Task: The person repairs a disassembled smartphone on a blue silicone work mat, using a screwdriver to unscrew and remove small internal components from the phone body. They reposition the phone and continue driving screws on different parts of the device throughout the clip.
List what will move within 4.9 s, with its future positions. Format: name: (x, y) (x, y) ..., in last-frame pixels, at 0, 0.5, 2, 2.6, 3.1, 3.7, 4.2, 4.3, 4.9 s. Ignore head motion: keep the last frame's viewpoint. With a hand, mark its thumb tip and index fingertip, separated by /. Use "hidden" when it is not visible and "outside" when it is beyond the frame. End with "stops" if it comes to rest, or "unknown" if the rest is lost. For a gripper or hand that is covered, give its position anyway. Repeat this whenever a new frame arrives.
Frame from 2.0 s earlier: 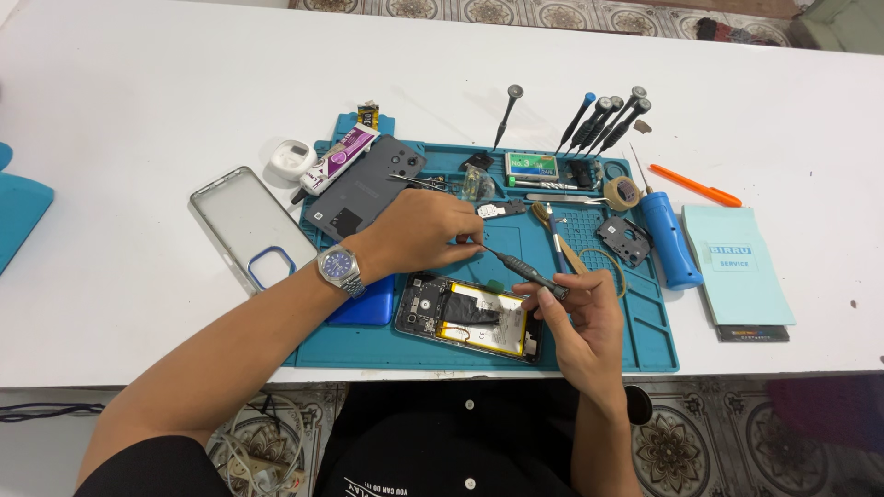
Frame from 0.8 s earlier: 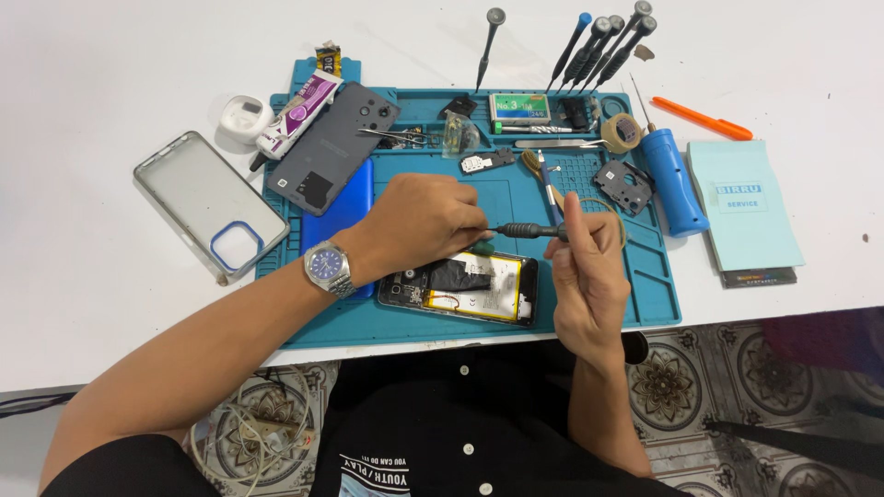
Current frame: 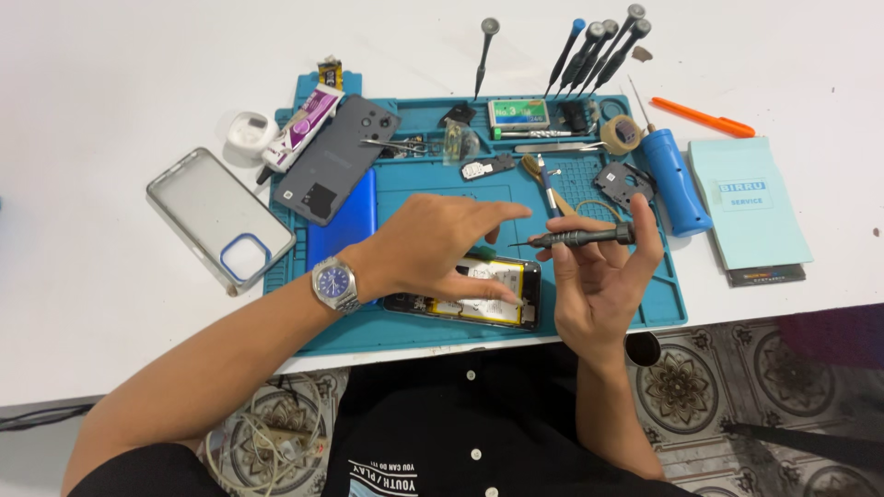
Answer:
dark gray precision screwdriver: (577, 237) (598, 240) (557, 243) (557, 255) (557, 260) stops
opened smartphone with exposed battery: (461, 290) (461, 288) (459, 272) stops
left hand: (509, 303)/(520, 219) (485, 347)/(504, 256) (494, 307)/(482, 228) (497, 306)/(483, 227) (496, 307)/(483, 224) (496, 306)/(484, 226) (497, 309)/(482, 224) (496, 306)/(482, 226) (437, 164)/(418, 161)
right hand: (559, 246)/(635, 200) (584, 244)/(673, 210) (540, 257)/(576, 216) (545, 270)/(580, 230) (549, 283)/(583, 242) (548, 276)/(577, 239) (553, 279)/(582, 247) (543, 282)/(578, 250) (544, 280)/(584, 246)

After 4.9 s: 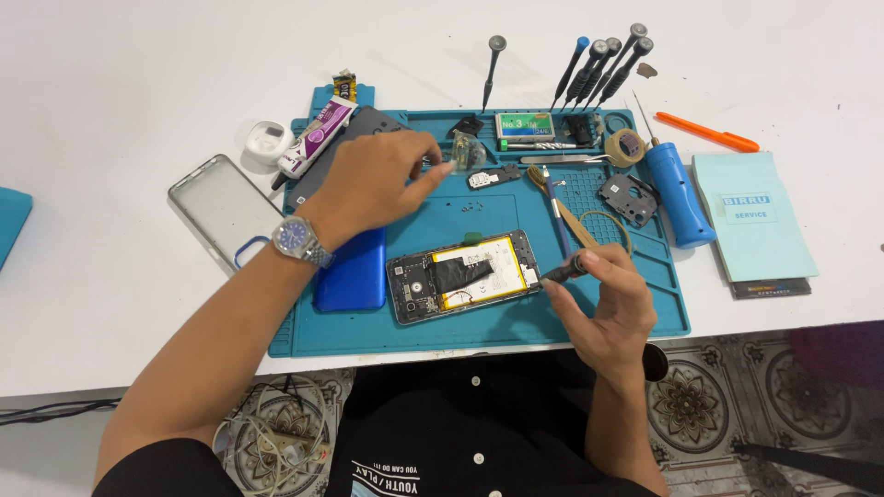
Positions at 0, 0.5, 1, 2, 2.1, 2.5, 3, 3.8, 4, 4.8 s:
dark gray precision screwdriver: (565, 271) (567, 269) (566, 269) (565, 269) (565, 269) (588, 261) (591, 265) (580, 278) (581, 278) (596, 268)
left hand: (444, 173)/(426, 170) (464, 216)/(463, 197) (473, 208)/(467, 192) (471, 205)/(469, 195) (472, 202)/(467, 195) (476, 189)/(464, 185) (515, 236)/(503, 243) (520, 239)/(507, 262) (521, 239)/(509, 261) (526, 243)/(521, 254)
right hand: (546, 287)/(585, 254) (548, 288)/(585, 253) (548, 287)/(585, 250) (549, 288)/(583, 249) (549, 289)/(582, 248) (573, 272)/(630, 230) (579, 275)/(649, 240) (587, 287)/(633, 285) (586, 285)/(633, 284) (597, 273)/(659, 270)

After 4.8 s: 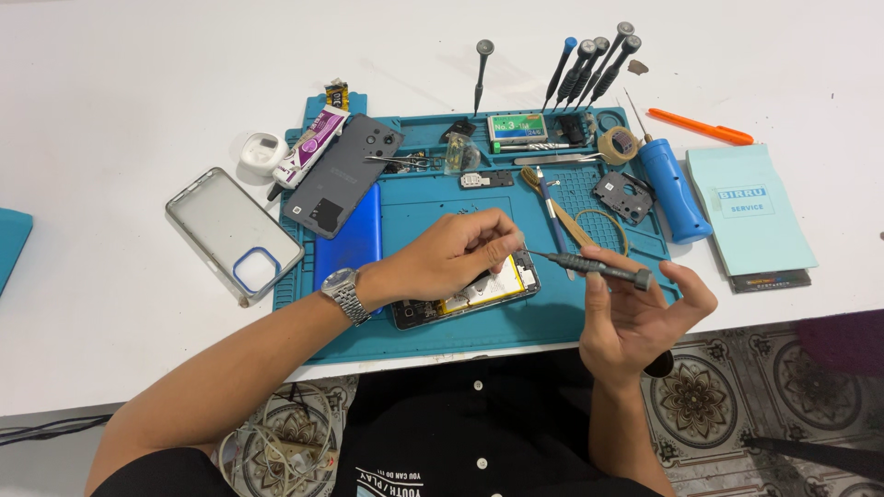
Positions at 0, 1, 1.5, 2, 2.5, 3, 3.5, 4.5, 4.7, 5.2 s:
dark gray precision screwdriver: (591, 266) (587, 265) (583, 275) (584, 280) (580, 280) (573, 280) stops
left hand: (520, 244)/(517, 255) (518, 272)/(528, 261) (515, 283)/(521, 277) (515, 289)/(512, 283) (513, 288)/(503, 281) (510, 289)/(500, 284) (510, 287)/(500, 282) (513, 291)/(509, 282) (512, 294)/(506, 284) (512, 292)/(499, 285)
right hand: (593, 271)/(653, 266) (586, 268)/(634, 259) (580, 281)/(634, 275) (584, 286)/(636, 278) (583, 284)/(632, 277) (575, 285)/(622, 273) stops

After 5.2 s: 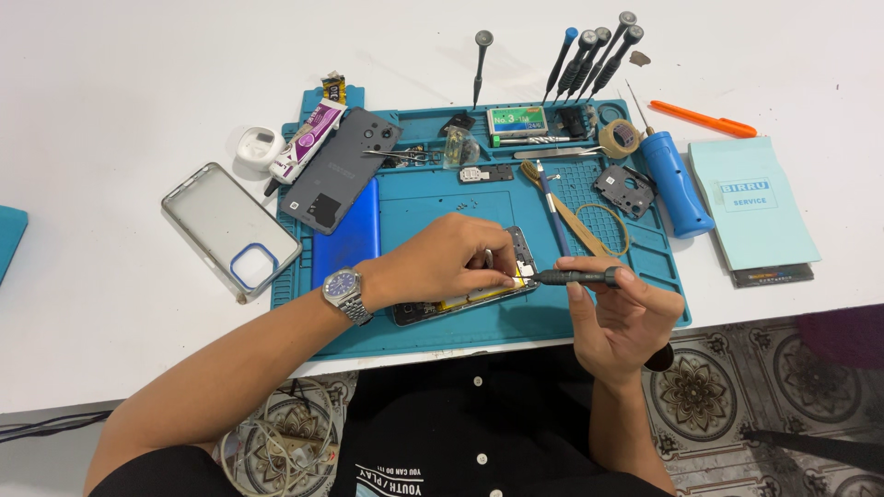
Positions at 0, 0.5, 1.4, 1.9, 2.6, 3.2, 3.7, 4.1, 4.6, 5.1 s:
dark gray precision screwdriver: (572, 277) (570, 277) (571, 260) (571, 259) (570, 262) (569, 263) (561, 255) (561, 254) (559, 254) (564, 243)
left hand: (512, 288)/(499, 280) (511, 289)/(500, 279) (513, 292)/(521, 264) (526, 308)/(520, 266) (515, 303)/(528, 250) (514, 303)/(525, 221) (514, 305)/(524, 216) (512, 307)/(523, 221) (518, 309)/(519, 223) (439, 151)/(432, 155)
right hand: (573, 285)/(621, 273) (571, 285)/(618, 273) (575, 269)/(613, 253) (573, 268)/(611, 253) (568, 272)/(604, 258) (569, 272)/(601, 259) (559, 269)/(586, 243) (551, 273)/(587, 240) (552, 267)/(583, 245) (544, 240)/(587, 218)

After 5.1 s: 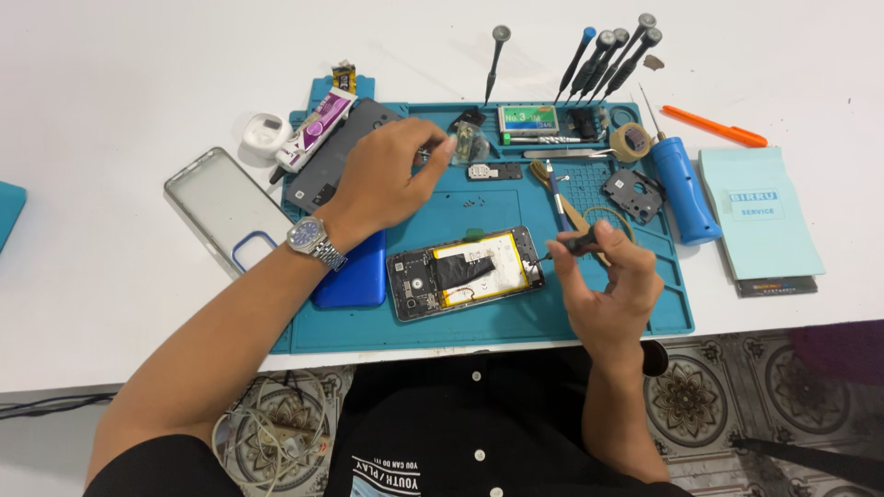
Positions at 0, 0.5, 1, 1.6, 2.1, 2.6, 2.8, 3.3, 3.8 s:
dark gray precision screwdriver: (573, 246) (565, 247) (566, 247) (565, 243) (569, 240) (606, 241) (607, 241) (608, 256) (607, 269)
left hand: (451, 147)/(443, 151) (461, 174)/(446, 174) (462, 180)/(449, 176) (460, 183)/(452, 176) (482, 209)/(478, 200) (485, 200)/(468, 191) (491, 199)/(474, 191) (521, 235)/(508, 257) (521, 238)/(512, 261)
right hand: (553, 242)/(599, 222) (544, 257)/(583, 224) (565, 257)/(586, 234) (561, 258)/(585, 230) (566, 247)/(596, 216) (605, 241)/(655, 220) (604, 244)/(656, 230) (605, 262)/(666, 256) (605, 272)/(667, 281)

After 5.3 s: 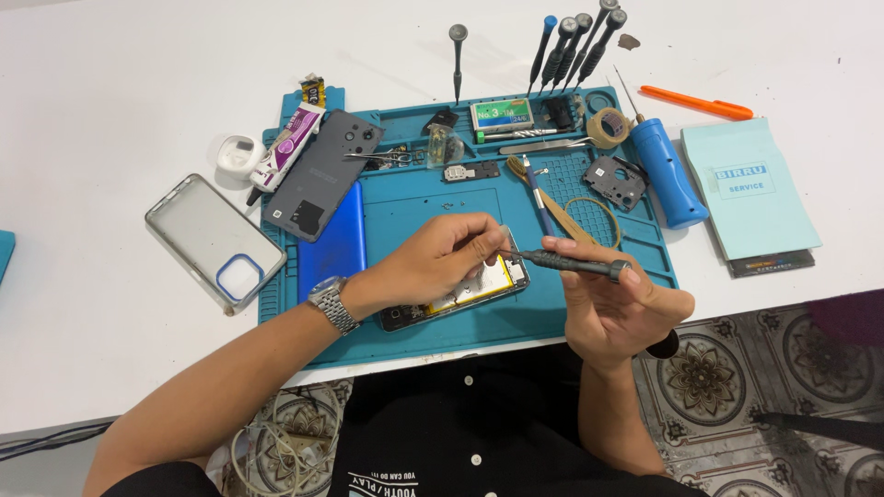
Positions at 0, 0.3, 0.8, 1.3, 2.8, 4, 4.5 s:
dark gray precision screwdriver: (570, 264) (571, 241) (548, 237) stops
left hand: (499, 238)/(502, 264) (485, 212)/(506, 222) (482, 206)/(501, 224) (473, 195)/(498, 218) (446, 208)/(443, 201) (479, 213)/(465, 210) (498, 232)/(490, 249)
right hand: (568, 268)/(630, 261) (569, 247)/(623, 239) (546, 246)/(585, 231) (545, 247)/(576, 227) (530, 250)/(562, 221) (532, 245)/(570, 228) (539, 247)/(566, 233)

